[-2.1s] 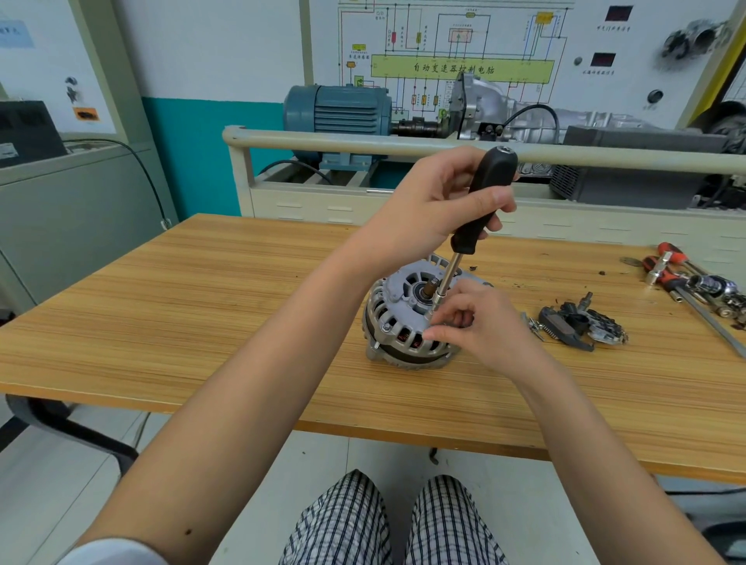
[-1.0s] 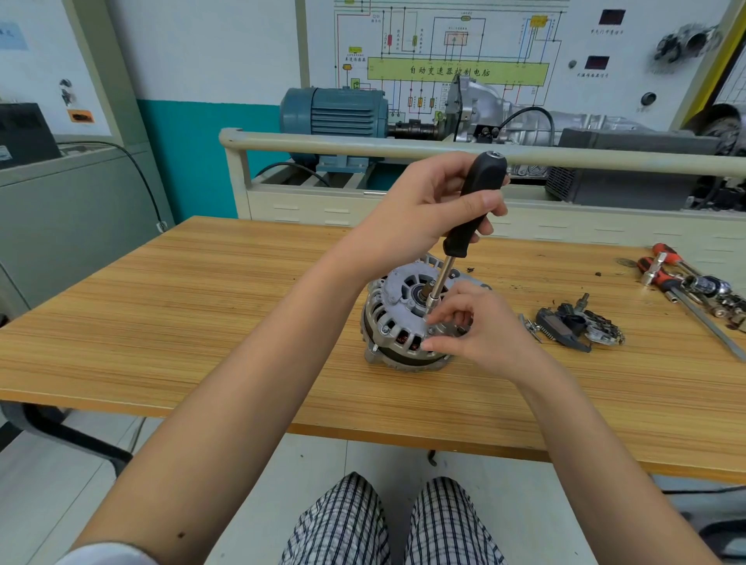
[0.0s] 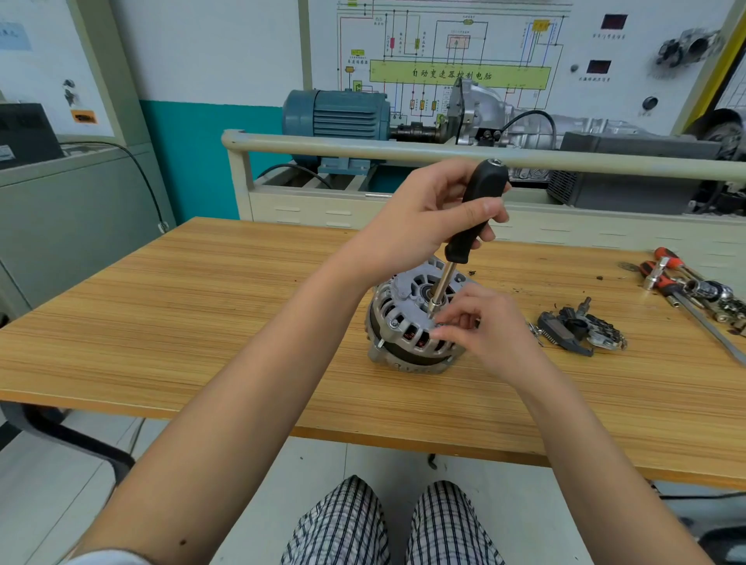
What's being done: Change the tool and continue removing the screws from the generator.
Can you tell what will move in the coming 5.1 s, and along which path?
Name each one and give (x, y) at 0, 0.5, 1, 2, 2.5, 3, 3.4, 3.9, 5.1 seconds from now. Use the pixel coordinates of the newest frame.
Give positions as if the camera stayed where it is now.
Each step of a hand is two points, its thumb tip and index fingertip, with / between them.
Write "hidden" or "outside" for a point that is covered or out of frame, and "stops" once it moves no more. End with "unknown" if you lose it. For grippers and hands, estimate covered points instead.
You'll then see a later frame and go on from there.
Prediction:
black-handled socket driver: (465, 239) (464, 239) (464, 239) (470, 237) (469, 233) (473, 231) (474, 230) (476, 232) (490, 249)
left hand: (483, 208)/(488, 193) (480, 208)/(486, 193) (480, 209)/(485, 197) (484, 209)/(487, 195) (485, 202)/(493, 189) (488, 199)/(496, 186) (489, 198)/(499, 184) (492, 200)/(502, 185) (515, 219)/(524, 208)
right hand: (427, 336)/(431, 324) (441, 329)/(444, 312) (435, 333)/(439, 315) (445, 323)/(438, 320) (443, 323)/(441, 322) (440, 323)/(441, 320) (439, 330)/(442, 316) (439, 329)/(445, 314) (452, 295)/(453, 286)

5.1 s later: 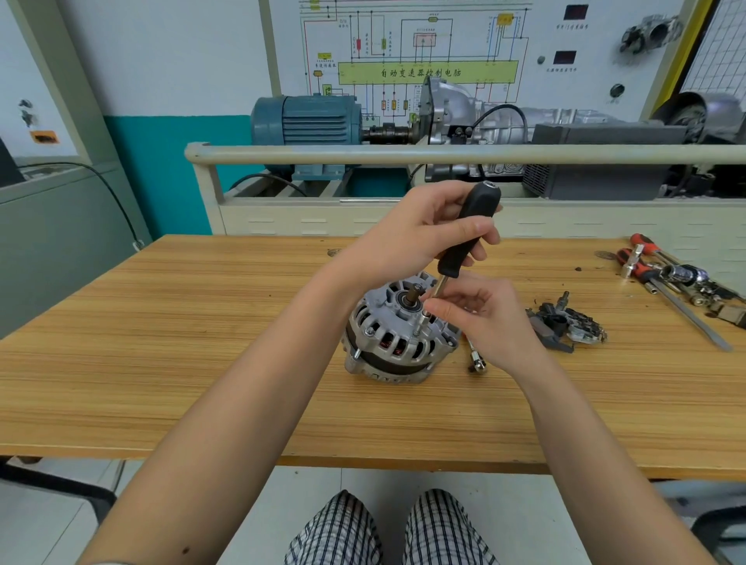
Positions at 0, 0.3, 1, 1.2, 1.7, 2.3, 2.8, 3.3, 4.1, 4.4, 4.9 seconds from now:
left hand: (476, 224)/(485, 212) (491, 232)/(502, 230) (478, 237)/(491, 216) (504, 246)/(473, 208) (483, 248)/(469, 200) (479, 256)/(472, 216) (482, 265)/(458, 226) (479, 271)/(454, 230) (466, 264)/(476, 239) (489, 271)/(468, 226) (482, 271)/(454, 233)
right hand: (422, 305)/(421, 296) (420, 307)/(424, 308) (424, 306)/(415, 293) (407, 311)/(422, 298) (407, 307)/(421, 286) (412, 303)/(423, 290) (411, 304)/(420, 294) (411, 312)/(422, 302) (419, 314)/(410, 295) (409, 311)/(419, 303) (408, 313)/(417, 305)

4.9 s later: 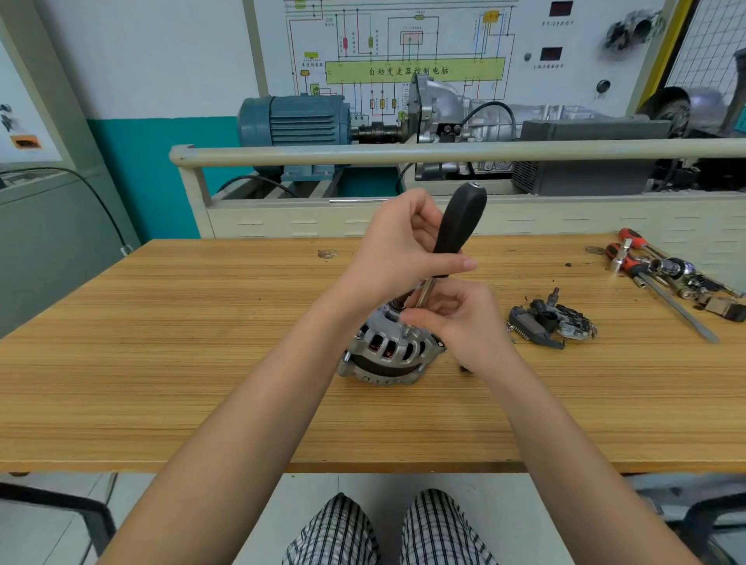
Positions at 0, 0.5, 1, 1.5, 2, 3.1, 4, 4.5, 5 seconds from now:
black-handled socket driver: (442, 257) (441, 257) (443, 261) (441, 260) (445, 258) (393, 242) (402, 248) (423, 253) (441, 260)
left hand: (470, 271)/(440, 233) (458, 267)/(436, 230) (463, 262)/(467, 241) (464, 253)/(456, 223) (470, 254)/(457, 211) (416, 225)/(395, 191) (421, 232)/(403, 196) (440, 234)/(436, 200) (465, 253)/(464, 218)
right hand: (397, 315)/(405, 306) (408, 313)/(397, 297) (399, 319)/(399, 298) (404, 300)/(404, 282) (404, 320)/(411, 301) (397, 340)/(399, 330) (400, 335)/(399, 333) (411, 300)/(411, 279) (416, 299)/(415, 287)

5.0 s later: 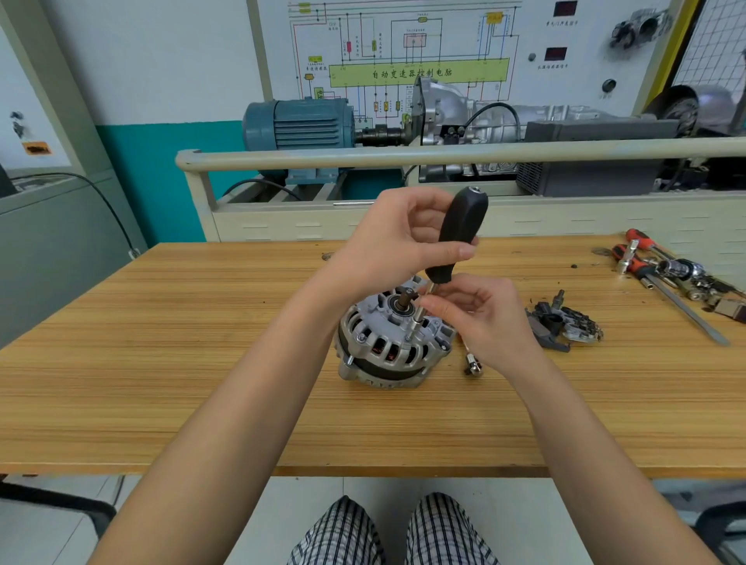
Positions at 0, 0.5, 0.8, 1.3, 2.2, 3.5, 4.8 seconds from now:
black-handled socket driver: (443, 263) (435, 276) (415, 287) (418, 290) (419, 288) (425, 285) (390, 291)
ratchet wrench with red and black handle: (470, 355) (470, 355) (470, 355) (470, 355) (464, 348) (559, 253) (481, 204)
left hand: (467, 256)/(466, 221) (472, 274)/(440, 237) (440, 269)/(458, 239) (459, 273)/(465, 246) (451, 267)/(460, 246) (458, 259)/(461, 261) (437, 241)/(414, 261)
right hand: (418, 302)/(417, 291) (401, 309)/(415, 306) (394, 316)/(393, 308) (391, 326)/(392, 309) (466, 354)/(456, 349) (469, 170)/(488, 247) (547, 170)/(524, 187)

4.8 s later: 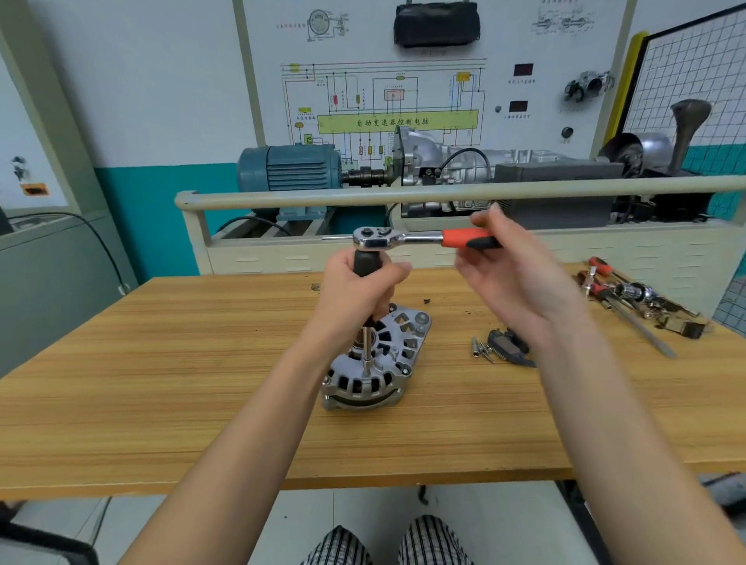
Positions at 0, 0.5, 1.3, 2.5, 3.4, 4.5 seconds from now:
ratchet wrench with red and black handle: (434, 238) (427, 298) (444, 284) (427, 231) (420, 230) (435, 273)
left hand: (407, 268)/(387, 284) (402, 272)/(391, 283) (393, 269)/(383, 281) (430, 297)/(401, 304) (422, 286)/(381, 298) (395, 269)/(376, 287)
right hand: (484, 211)/(468, 224) (421, 280)/(402, 328) (484, 255)/(479, 313) (431, 190)/(463, 216) (436, 191)/(465, 223) (477, 236)/(471, 294)

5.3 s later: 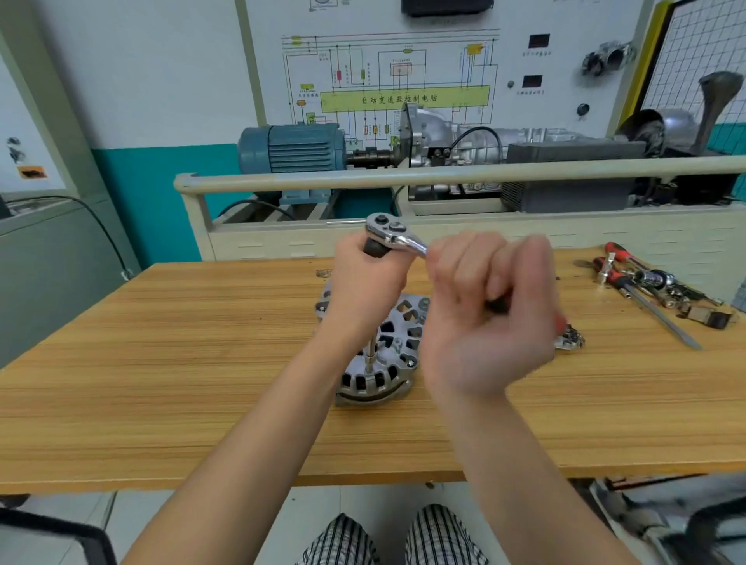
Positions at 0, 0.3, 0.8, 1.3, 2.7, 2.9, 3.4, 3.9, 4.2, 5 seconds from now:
black-handled socket driver: (373, 305) (377, 306) (370, 308) (391, 310) (394, 313) (392, 308) (395, 306) (391, 307) (398, 307) (399, 305)
ratchet wrench with red and black handle: (459, 271) (447, 237) (445, 274) (446, 215) (448, 222) (456, 220) (472, 242) (483, 260) (482, 241) (481, 240)
left hand: (413, 247)/(392, 269) (423, 264)/(398, 279) (401, 255)/(397, 275) (449, 278)/(401, 293) (451, 293)/(425, 303) (447, 268)/(408, 283) (450, 290)/(426, 296) (427, 258)/(408, 276) (446, 273)/(423, 288) (445, 268)/(419, 283)
right hand: (505, 234)/(496, 299) (505, 181)/(514, 241) (489, 234)/(488, 301) (467, 166)/(496, 202) (475, 165)/(509, 201) (487, 174)/(514, 216) (536, 182)/(547, 245) (531, 221)/(531, 283) (541, 193)/(554, 250) (542, 190)/(552, 248)

